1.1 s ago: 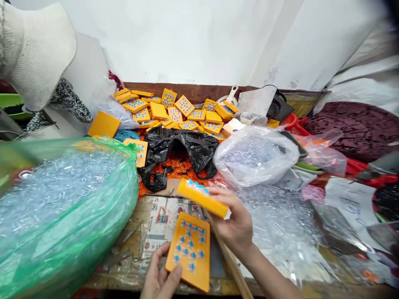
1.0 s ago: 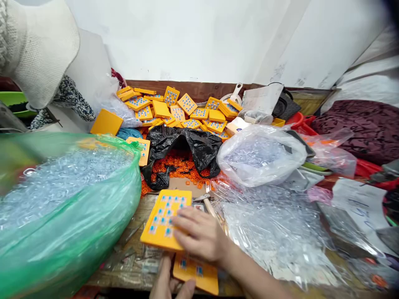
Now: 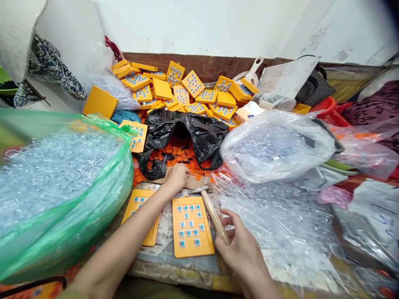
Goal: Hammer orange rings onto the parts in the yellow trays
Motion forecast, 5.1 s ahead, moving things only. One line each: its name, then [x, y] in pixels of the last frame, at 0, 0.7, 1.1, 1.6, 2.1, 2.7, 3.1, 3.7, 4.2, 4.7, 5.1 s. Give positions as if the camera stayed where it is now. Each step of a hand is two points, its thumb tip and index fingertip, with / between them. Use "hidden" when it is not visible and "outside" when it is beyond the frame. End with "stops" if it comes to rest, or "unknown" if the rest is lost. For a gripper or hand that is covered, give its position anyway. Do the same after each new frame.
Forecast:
hammer with wooden handle: [214, 218] [220, 225] [224, 228] [225, 227] [225, 225] [224, 225] [227, 233] [221, 231] stops
right hand: [221, 233]/[218, 212] [236, 256]/[228, 227] [240, 260]/[230, 231] [241, 259]/[233, 231] [241, 259]/[232, 231] [240, 257]/[231, 228] [231, 261]/[229, 234] [213, 251]/[224, 228] unknown

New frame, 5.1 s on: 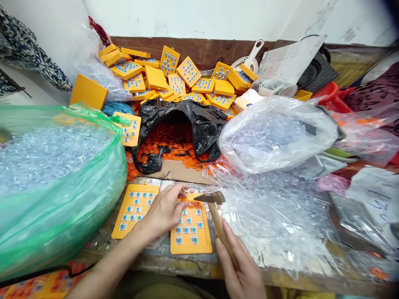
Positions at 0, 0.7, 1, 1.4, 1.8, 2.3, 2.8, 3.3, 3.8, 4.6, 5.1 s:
hammer with wooden handle: [219, 223] [221, 223] [224, 224] [211, 225] [201, 222] [226, 222] [237, 230] [230, 237] [237, 228] [223, 244] [217, 240]
left hand: [185, 197]/[190, 186] [188, 173]/[191, 171] [190, 175]/[194, 179] [177, 205]/[180, 182] [179, 206]/[180, 181] [189, 170]/[194, 168] [189, 186]/[193, 179] [199, 214]/[203, 194] [194, 169]/[198, 168] [188, 223]/[195, 204] [184, 205]/[188, 192]
right hand: [218, 245]/[221, 220] [218, 245]/[222, 222] [221, 243]/[226, 221] [214, 247]/[212, 222] [210, 246]/[201, 220] [222, 242]/[230, 221] [234, 251]/[240, 228] [238, 267]/[231, 239] [234, 245]/[240, 225] [231, 274]/[228, 247] [224, 268]/[219, 239]

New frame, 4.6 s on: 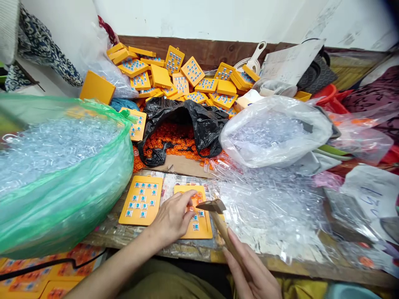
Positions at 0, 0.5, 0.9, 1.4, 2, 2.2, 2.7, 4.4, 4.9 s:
hammer with wooden handle: [223, 229] [217, 227] [233, 221] [226, 231] [204, 233] [219, 236] [234, 221] [235, 226] [231, 233]
left hand: [190, 212]/[196, 194] [186, 195]/[190, 183] [194, 159]/[192, 161] [184, 199]/[190, 185] [178, 220]/[182, 202] [179, 213]/[183, 199] [200, 169]/[198, 167] [186, 175]/[190, 171] [192, 219]/[201, 204]
right hand: [229, 256]/[227, 230] [223, 251]/[219, 226] [229, 240]/[233, 222] [228, 255]/[228, 231] [221, 265]/[210, 235] [225, 260]/[222, 235] [227, 237]/[238, 217] [231, 247]/[237, 226] unknown

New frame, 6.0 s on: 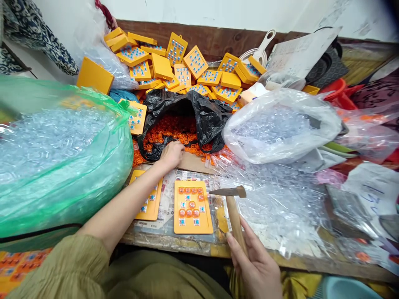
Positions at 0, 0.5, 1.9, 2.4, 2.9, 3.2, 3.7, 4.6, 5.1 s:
hammer with wooden handle: [234, 218] [238, 222] [238, 224] [226, 221] [211, 224] [214, 227] [207, 225] [211, 219] [209, 201]
orange ring: hidden hidden [183, 221] [183, 221] [183, 221] [183, 221] [183, 221] [183, 221] [173, 229]
left hand: [188, 150]/[187, 148] [187, 165]/[191, 163] [98, 146]/[98, 143] [173, 190]/[179, 188] [182, 203]/[193, 203] [180, 205]/[192, 207] [177, 204]/[185, 185] [177, 204]/[182, 180] [193, 192]/[185, 182]
right hand: [229, 237]/[237, 218] [232, 242]/[241, 220] [233, 244]/[238, 224] [224, 243]/[228, 223] [217, 247]/[218, 226] [217, 248]/[220, 227] [215, 248]/[213, 227] [216, 239]/[214, 215] [207, 206]/[208, 188]

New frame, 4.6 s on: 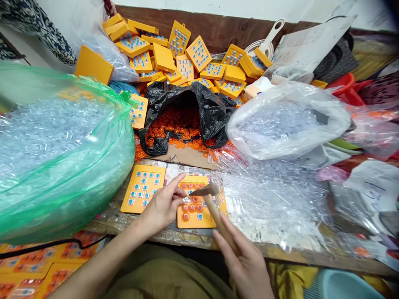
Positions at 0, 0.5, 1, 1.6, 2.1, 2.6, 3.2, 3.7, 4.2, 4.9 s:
yellow tray with blue parts: [195, 202] [193, 197] [179, 212] [192, 215] [193, 216] [193, 216] [192, 215] [191, 212] [190, 212] [179, 202]
hammer with wooden handle: [215, 214] [213, 196] [198, 174] stops
orange ring: hidden hidden [190, 190] [203, 195] hidden hidden hidden hidden hidden [185, 177]
orange ring: hidden hidden [183, 190] [195, 195] hidden hidden hidden hidden hidden [177, 179]
orange ring: hidden hidden [175, 189] [188, 193] hidden hidden hidden hidden hidden [169, 181]
orange ring: hidden hidden [167, 189] [179, 193] hidden hidden hidden hidden hidden [162, 184]
orange ring: hidden hidden [190, 199] [203, 204] hidden hidden hidden hidden hidden [187, 187]
orange ring: hidden hidden [179, 208] [192, 212] [194, 214] hidden hidden hidden hidden [177, 197]
orange ring: hidden hidden [167, 219] [179, 221] [181, 224] hidden hidden hidden hidden [166, 211]
orange ring: hidden hidden [175, 219] [188, 222] [190, 225] hidden hidden hidden hidden [175, 208]
orange ring: hidden hidden [184, 219] [196, 223] [198, 225] hidden hidden hidden hidden [184, 206]
orange ring: [186, 217] [176, 224] [165, 232] [178, 234] [180, 236] hidden hidden hidden hidden [168, 223]
clear plastic cover: hidden hidden hidden [218, 188] [202, 198] [195, 207] [191, 206] [189, 205] [190, 206] [173, 190]
left hand: [179, 199]/[185, 175] [196, 188]/[187, 178] [173, 205]/[165, 189] [186, 207]/[182, 190] [182, 200]/[184, 190] [187, 202]/[184, 187] [178, 197]/[180, 187] [175, 196]/[175, 185] [187, 202]/[180, 185] [173, 191]/[167, 180]
right hand: [218, 233]/[217, 211] [210, 201]/[210, 184] [227, 192]/[219, 187] [226, 190]/[220, 188] [214, 196]/[209, 193] [199, 205]/[197, 201] [198, 203]/[209, 192] [197, 213]/[199, 203] [198, 203]/[212, 194] [204, 155]/[206, 157]

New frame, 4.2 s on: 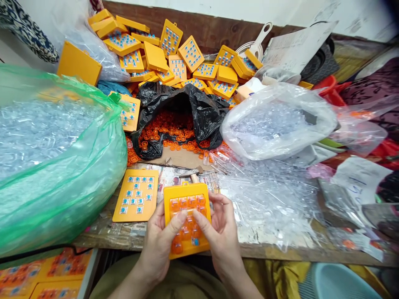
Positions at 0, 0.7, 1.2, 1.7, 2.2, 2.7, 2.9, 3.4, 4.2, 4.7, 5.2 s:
yellow tray with blue parts: [188, 220] [176, 209] [182, 197] [186, 197] [184, 197] [180, 200] [179, 196] [181, 194] [188, 202] [191, 208] [198, 205]
orange ring: hidden [182, 182] [190, 174] hidden hidden hidden hidden hidden hidden hidden hidden
orange ring: hidden [173, 184] [183, 176] hidden hidden hidden hidden hidden hidden hidden hidden
orange ring: hidden [165, 187] [174, 177] hidden hidden hidden hidden hidden hidden hidden hidden
orange ring: hidden [157, 190] [167, 179] hidden hidden hidden hidden hidden hidden hidden hidden
orange ring: hidden [184, 192] [192, 182] hidden hidden hidden hidden hidden hidden hidden hidden
orange ring: hidden [174, 205] [183, 194] hidden hidden hidden hidden hidden hidden hidden hidden
orange ring: hidden [163, 220] [173, 207] hidden hidden hidden hidden hidden hidden hidden hidden
orange ring: hidden [172, 217] [181, 205] hidden hidden hidden hidden hidden hidden hidden hidden
orange ring: hidden [181, 214] [190, 203] hidden hidden hidden hidden hidden hidden hidden hidden
clear plastic cover: [188, 213] [169, 196] [178, 186] hidden hidden hidden hidden hidden hidden hidden hidden
clear plastic cover: hidden hidden [194, 213] [195, 220] [189, 217] hidden hidden hidden [196, 219] [198, 222] [200, 226]
left hand: [184, 209]/[177, 191] [170, 198]/[163, 185] [186, 210]/[179, 179] [208, 226]/[179, 188] [201, 222]/[177, 189] [194, 218]/[174, 194] [194, 216]/[173, 190] [193, 210]/[169, 183] [177, 192]/[173, 182] [183, 205]/[185, 196] [155, 208]/[141, 186]
right hand: [196, 210]/[209, 199] [200, 158]/[202, 159] [205, 207]/[202, 200] [206, 217]/[205, 210] [202, 214]/[212, 206] [194, 212]/[205, 209] [195, 212]/[204, 206] [205, 188]/[206, 183] [219, 193]/[215, 176] [203, 215]/[218, 200] [210, 205]/[214, 187]

